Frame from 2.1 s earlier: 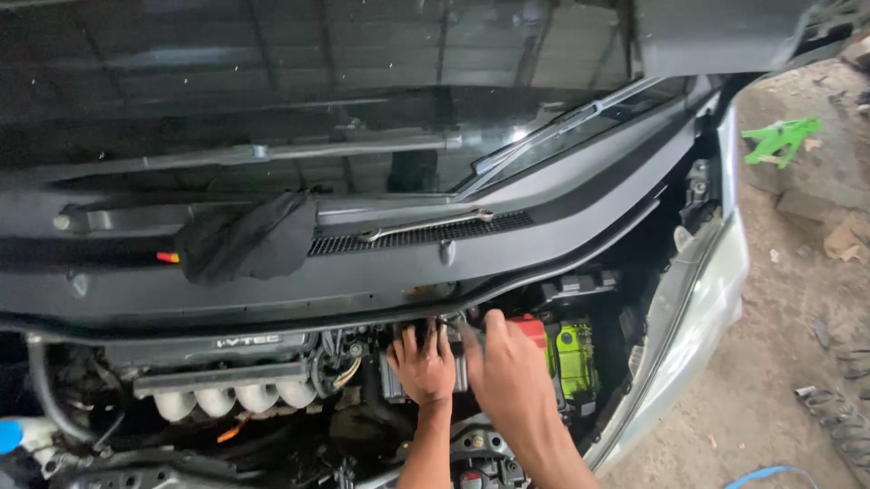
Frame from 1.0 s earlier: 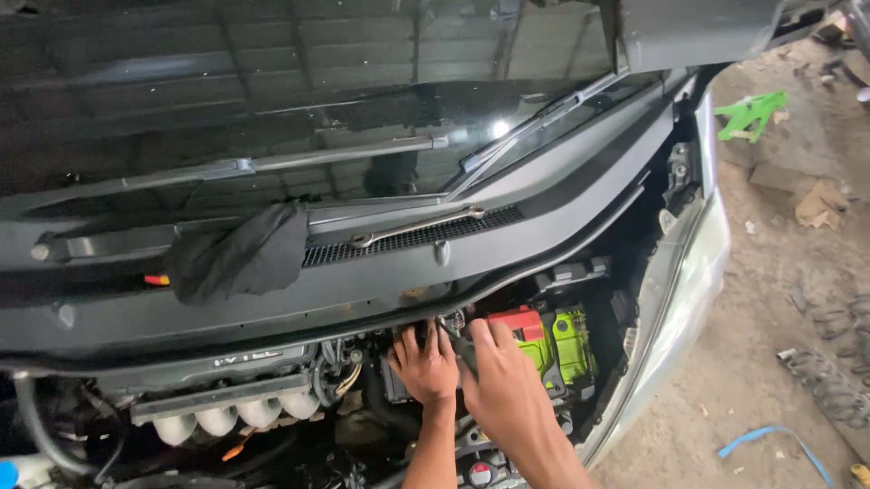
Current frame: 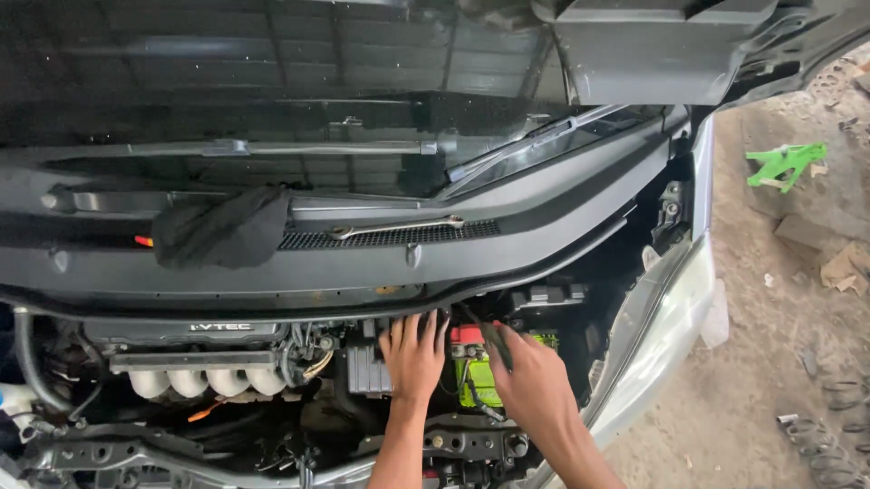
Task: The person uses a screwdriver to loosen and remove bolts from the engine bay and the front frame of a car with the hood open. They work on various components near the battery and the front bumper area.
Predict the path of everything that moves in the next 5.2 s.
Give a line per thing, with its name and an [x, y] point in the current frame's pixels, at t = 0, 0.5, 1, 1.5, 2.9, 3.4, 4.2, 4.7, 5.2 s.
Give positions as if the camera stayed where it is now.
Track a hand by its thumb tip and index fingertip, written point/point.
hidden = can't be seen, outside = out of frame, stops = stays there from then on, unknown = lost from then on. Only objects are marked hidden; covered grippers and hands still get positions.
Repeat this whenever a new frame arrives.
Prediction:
dark-handled screwdriver: [489, 334] [475, 323] [461, 312] [447, 323] [456, 323] [457, 335] [460, 333] [468, 340] [521, 344]
left hand: [443, 323]/[435, 314] [449, 313]/[443, 299] [437, 306]/[438, 310] [431, 304]/[435, 315] [433, 300]/[431, 299] [437, 302]/[429, 294] [434, 301]/[431, 299] [437, 300]/[432, 297] [483, 314]/[474, 302]
right hand: [489, 347]/[494, 327] [473, 333]/[486, 338] [458, 318]/[474, 318] [452, 334]/[455, 346] [449, 328]/[464, 338] [434, 361]/[470, 346] [443, 354]/[477, 340] [464, 354]/[480, 353] [524, 357]/[533, 360]

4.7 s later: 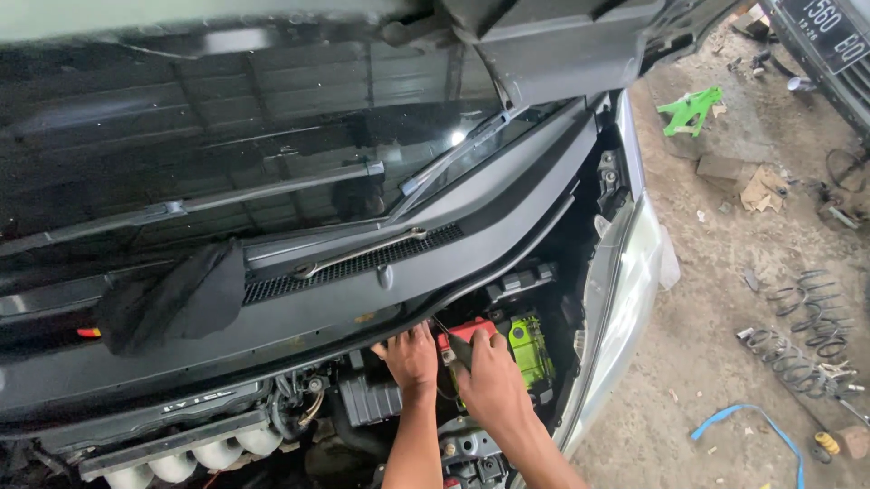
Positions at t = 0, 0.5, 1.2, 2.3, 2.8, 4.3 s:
dark-handled screwdriver: [458, 346] [510, 338] [501, 325] hidden hidden [482, 308]
left hand: [418, 314]/[412, 312] [465, 317]/[454, 307] [460, 302]/[448, 300] [465, 315]/[459, 303] [477, 304]/[469, 300] [449, 294]/[443, 294]
right hand: [458, 361]/[473, 356] [515, 349]/[524, 349] [503, 329]/[513, 347] [493, 330]/[485, 313] [466, 310]/[484, 295] [491, 315]/[503, 301]

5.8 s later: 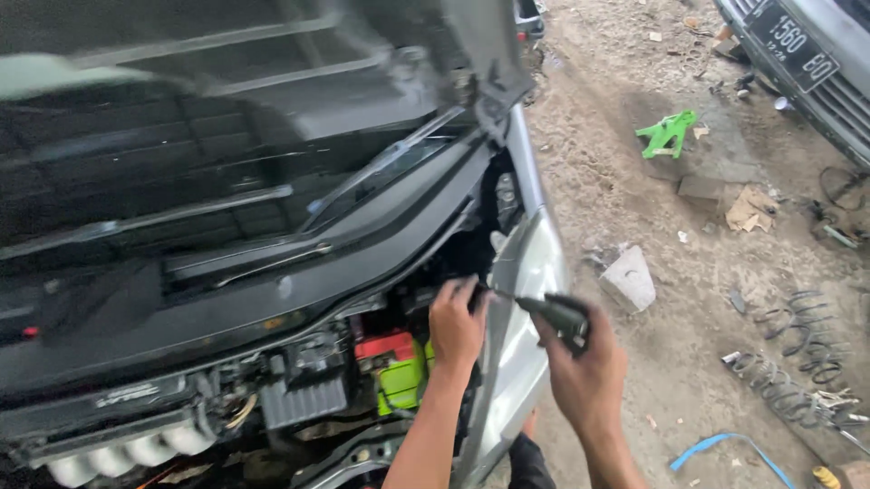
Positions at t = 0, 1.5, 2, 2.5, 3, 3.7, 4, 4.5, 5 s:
dark-handled screwdriver: [541, 308] [591, 144] [587, 141] [594, 133] [591, 144] [588, 134] [591, 130] [589, 136] [585, 136]
small black car component: [476, 292] [519, 179] stops
left hand: [489, 293]/[476, 276] [527, 188]/[520, 179] stops
right hand: [536, 318]/[555, 299] [604, 142]/[579, 124] [583, 146]/[580, 123] [602, 132]/[591, 114] [588, 141]/[582, 125] [598, 136]/[585, 108] [599, 136]/[587, 101] [586, 139]/[592, 114] [586, 143]/[582, 121]

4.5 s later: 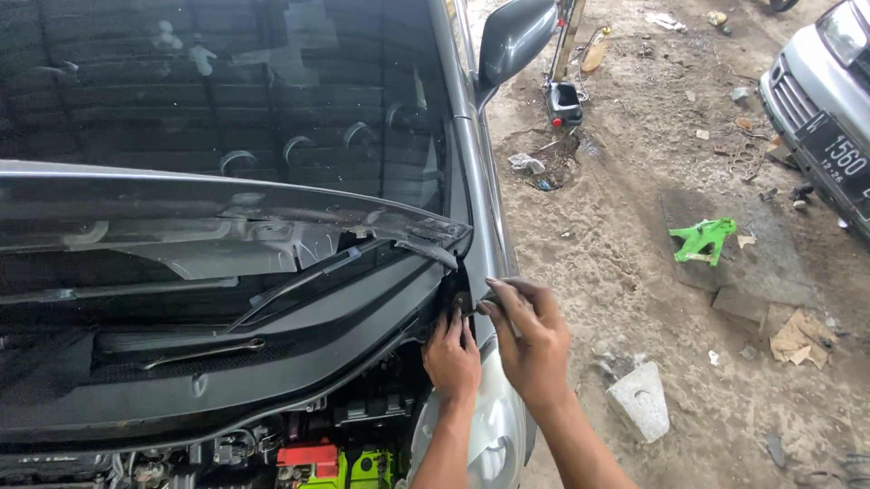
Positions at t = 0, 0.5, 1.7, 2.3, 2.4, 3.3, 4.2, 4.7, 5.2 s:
right hand: [486, 305]/[492, 280] [478, 314]/[474, 290] [503, 325]/[499, 283] [513, 317]/[504, 288] [508, 316]/[500, 285] [489, 296]/[490, 271] [493, 292]/[497, 265] [485, 297]/[495, 269] [489, 305]/[485, 266]

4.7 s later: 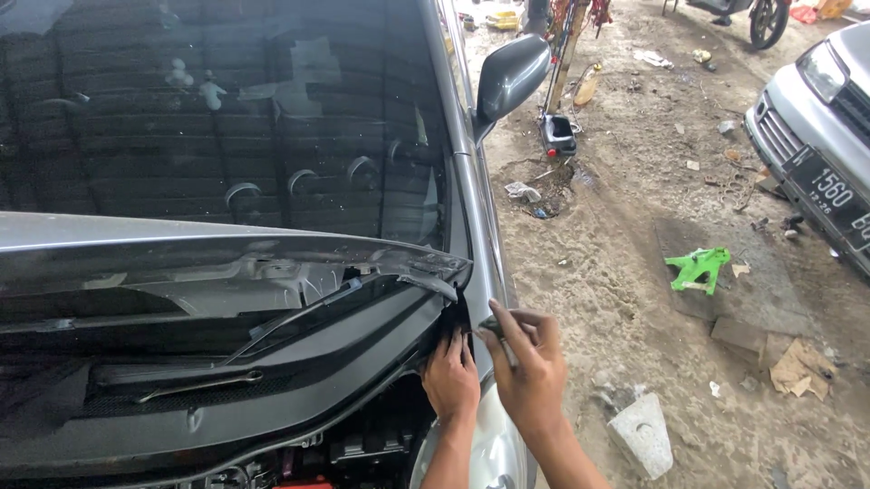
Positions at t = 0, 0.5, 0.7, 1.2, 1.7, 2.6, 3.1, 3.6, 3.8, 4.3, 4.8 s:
dark-handled screwdriver: [489, 325] [481, 328] [487, 325] [489, 326] [492, 320] [495, 323] [476, 343] [495, 323] [497, 328] stops
right hand: [484, 333]/[493, 305] [488, 341]/[484, 302] [481, 327]/[489, 301] [483, 340]/[493, 298] [502, 329]/[502, 293] [498, 320]/[506, 296] [481, 359]/[480, 337] [508, 332]/[510, 297] [498, 340]/[508, 306] [510, 332]/[515, 288] [503, 320]/[514, 298]

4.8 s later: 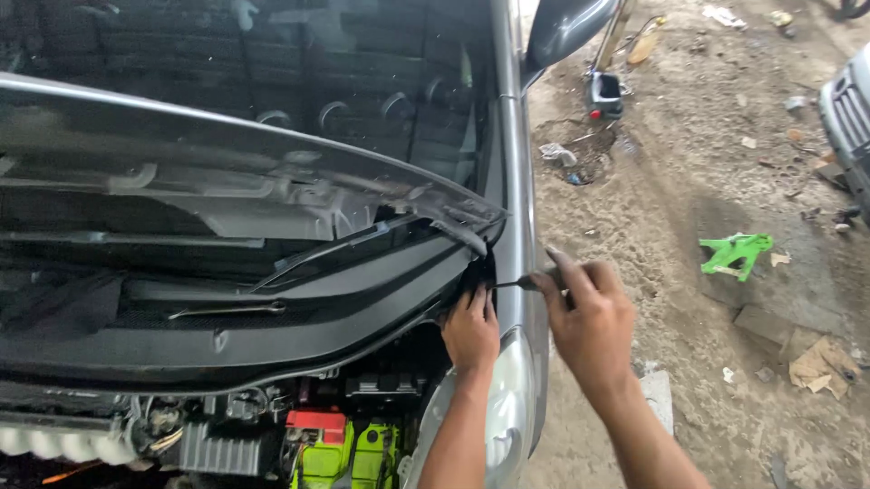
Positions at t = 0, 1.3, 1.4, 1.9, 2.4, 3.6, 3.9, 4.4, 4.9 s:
dark-handled screwdriver: [533, 283] [527, 350] [521, 374] [351, 476] [292, 471] [301, 468] [301, 472] [293, 482] [305, 473]
small black car component: [481, 281] [479, 283] [478, 295] [313, 431] [294, 438] [292, 433] stops
left hand: [487, 292]/[484, 285] [489, 301]/[485, 278] [487, 312]/[487, 290] [332, 448]/[312, 428] [299, 443]/[289, 415] [296, 445]/[299, 428] [293, 446]/[297, 428] [298, 455]/[300, 444] [290, 451]/[296, 432]
right hand: [536, 276]/[551, 254] [538, 367]/[547, 396] [533, 400]/[540, 428] outside/[367, 469] outside/[312, 461] outside/[316, 461] [297, 476]/outside outside [311, 479]/[320, 467]

